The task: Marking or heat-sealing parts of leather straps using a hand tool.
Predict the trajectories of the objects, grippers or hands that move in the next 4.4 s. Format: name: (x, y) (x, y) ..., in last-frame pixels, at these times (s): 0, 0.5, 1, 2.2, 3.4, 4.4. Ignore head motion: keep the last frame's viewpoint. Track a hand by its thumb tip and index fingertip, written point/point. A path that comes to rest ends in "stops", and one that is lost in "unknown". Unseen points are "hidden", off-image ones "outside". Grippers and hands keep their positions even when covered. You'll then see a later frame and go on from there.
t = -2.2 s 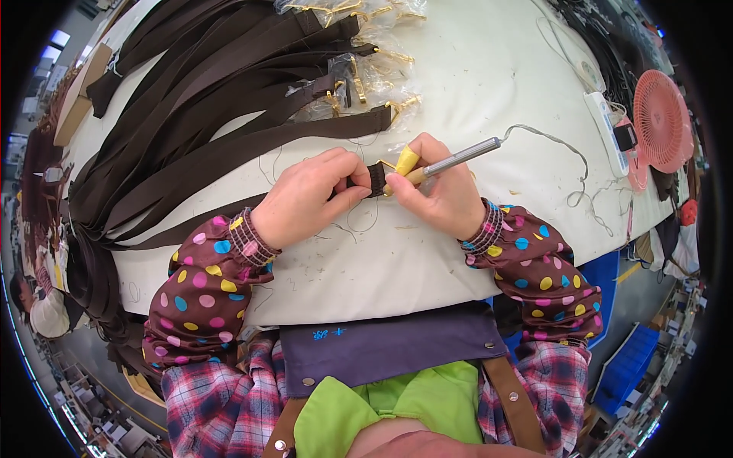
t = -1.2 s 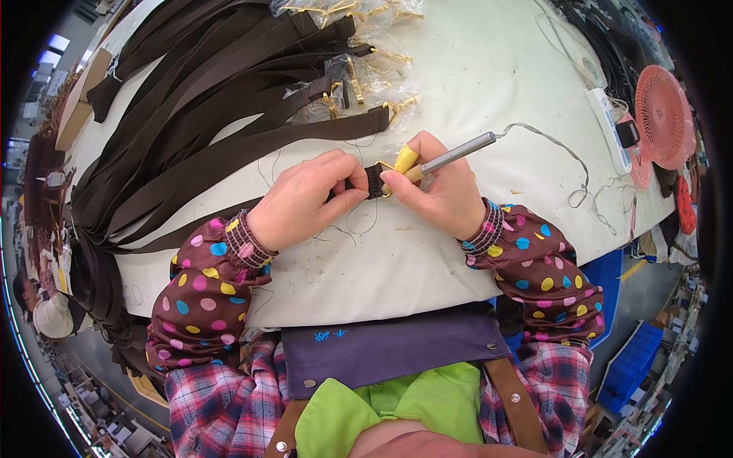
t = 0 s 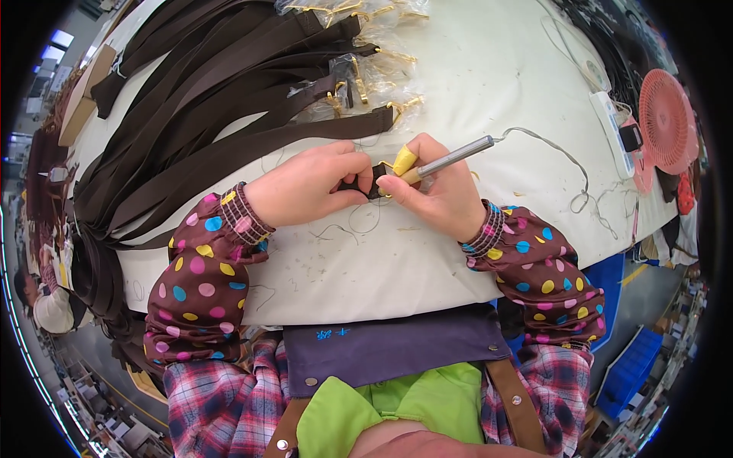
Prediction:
corded heat pen with metal handle: (447, 159) (445, 159) (452, 147) (444, 142) (440, 141) (460, 161)
left hand: (358, 198)/(359, 187) (361, 191)/(358, 181) (363, 167)/(354, 162) (352, 176)/(348, 161) (354, 167)/(349, 160) (359, 211)/(356, 187)
right hand: (379, 183)/(405, 169) (379, 182)/(405, 170) (387, 161)/(409, 150) (378, 155)/(403, 144) (377, 155)/(400, 146) (391, 177)/(414, 169)

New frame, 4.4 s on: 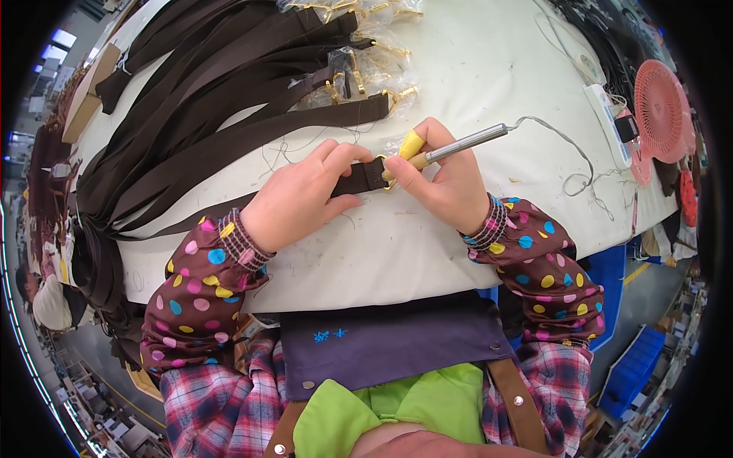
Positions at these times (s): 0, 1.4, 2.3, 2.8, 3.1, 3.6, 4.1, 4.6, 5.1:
corded heat pen with metal handle: (454, 147) (449, 147) (443, 145) (443, 139) (436, 138) (433, 138) (441, 137) stops
left hand: (355, 200)/(352, 175) (355, 196)/(358, 180) (363, 181)/(362, 171) (360, 159)/(352, 156) (363, 155)/(353, 154) (364, 155)/(352, 155) (359, 157)/(356, 151) (361, 164)/(354, 162) (362, 162)/(352, 159)
right hand: (386, 163)/(408, 155) (385, 165)/(406, 158) (381, 164)/(404, 158) (379, 152)/(401, 146) (372, 153)/(397, 143) (370, 154)/(397, 143) (377, 148)/(401, 142) stops

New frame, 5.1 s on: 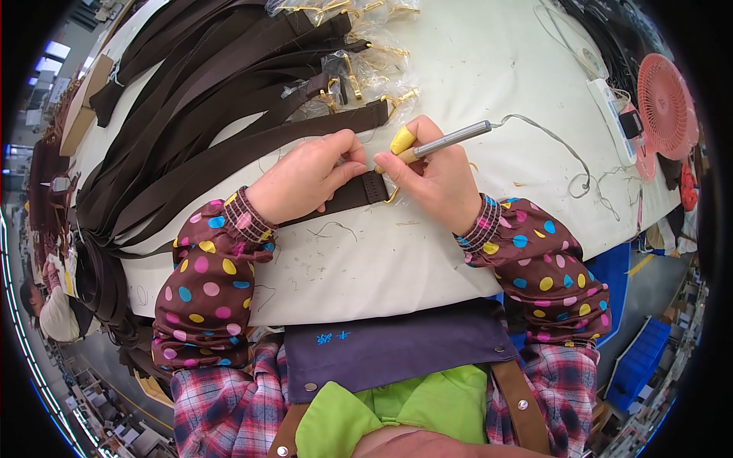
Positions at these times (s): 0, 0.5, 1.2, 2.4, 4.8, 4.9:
corded heat pen with metal handle: (441, 142) (440, 143) (440, 144) (426, 116) (452, 132) (448, 132)
brown strap with gold clasp: (356, 192) (355, 191) (358, 194) (325, 237) stops
brown strap with gold clasp: (299, 129) (299, 129) (299, 129) (347, 128) (378, 164) (376, 164)
left hand: (362, 169)/(352, 166) (361, 164)/(349, 164) (357, 159)/(348, 158) (329, 143)/(326, 123) unknown
right hand: (376, 159)/(403, 149) (376, 157)/(403, 148) (377, 160)/(404, 149) (391, 114)/(395, 85) (393, 159)/(412, 146) (392, 158)/(410, 146)

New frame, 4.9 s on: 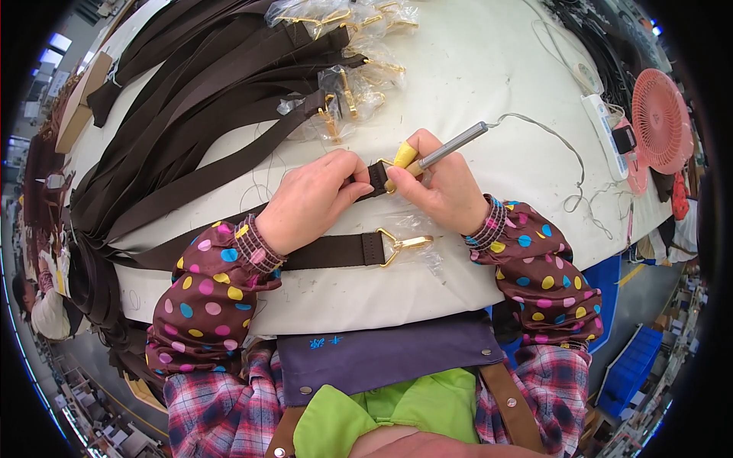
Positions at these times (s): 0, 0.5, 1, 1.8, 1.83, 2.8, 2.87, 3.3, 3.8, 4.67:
corded heat pen with metal handle: (444, 150) (448, 148) (442, 151) (445, 150) (447, 149) (445, 147) (445, 148) (442, 145) (441, 145) (432, 184)
brown strap with gold clasp: (372, 180) (364, 185) (366, 188) (356, 198) (356, 197) (356, 196) stops
left hand: (363, 189)/(356, 179) (353, 211)/(354, 195) (360, 198)/(358, 186) (362, 188)/(357, 178) (363, 186)/(357, 177) (357, 174)/(355, 162) (358, 177)/(356, 164) (360, 174)/(353, 164) (361, 172)/(354, 162) (345, 195)/(329, 176)
right hand: (388, 175)/(407, 162) (390, 170)/(406, 161) (384, 176)/(401, 166) (387, 169)/(403, 161) (389, 167)/(405, 160) (387, 160)/(406, 151) (386, 160)/(405, 151) (382, 160)/(401, 153) (382, 160)/(401, 153) (402, 182)/(403, 163)

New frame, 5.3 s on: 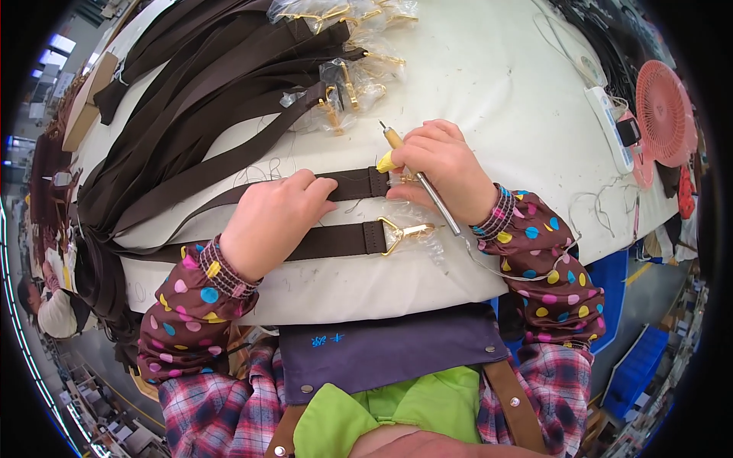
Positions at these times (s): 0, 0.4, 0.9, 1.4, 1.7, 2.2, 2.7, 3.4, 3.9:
corded heat pen with metal handle: (426, 183) (463, 168) (446, 144) (444, 144) (446, 142) (451, 131) (446, 130) (455, 136) (450, 136)
brown strap with gold clasp: (349, 184) (375, 170) (370, 170) (371, 170) (368, 172) (368, 174) (368, 173) (368, 170) (364, 182)
left hand: (324, 211)/(318, 196) (364, 191)/(357, 177) (361, 184)/(350, 174) (362, 183)/(351, 173) (358, 176)/(350, 169) (367, 159)/(355, 159) (367, 154)/(356, 155) (363, 175)/(361, 158) (368, 175)/(369, 167)
right hand: (394, 190)/(396, 163) (399, 170)/(400, 141) (390, 159)/(408, 153) (388, 159)/(406, 153) (389, 155)/(407, 150) (396, 137)/(413, 134) (392, 138)/(412, 133) (400, 146)/(415, 144) (395, 150)/(409, 150)

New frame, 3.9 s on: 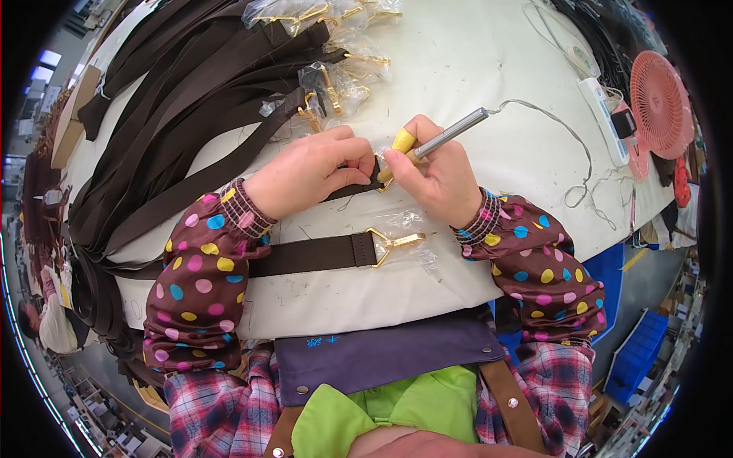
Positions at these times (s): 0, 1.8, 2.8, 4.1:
corded heat pen with metal handle: (442, 137) (431, 135) (436, 173) (415, 162)
brown strap with gold clasp: (355, 188) (351, 180) (335, 194) (329, 240)
brown strap with gold clasp: (246, 151) (246, 151) (246, 151) (345, 186)
left hand: (359, 179)/(359, 171) (355, 151)/(345, 150) (305, 197)/(299, 186) (338, 184)/(336, 169)
right hand: (386, 154)/(401, 152) (374, 146)/(396, 138) (413, 180)/(406, 157) (384, 179)/(383, 147)

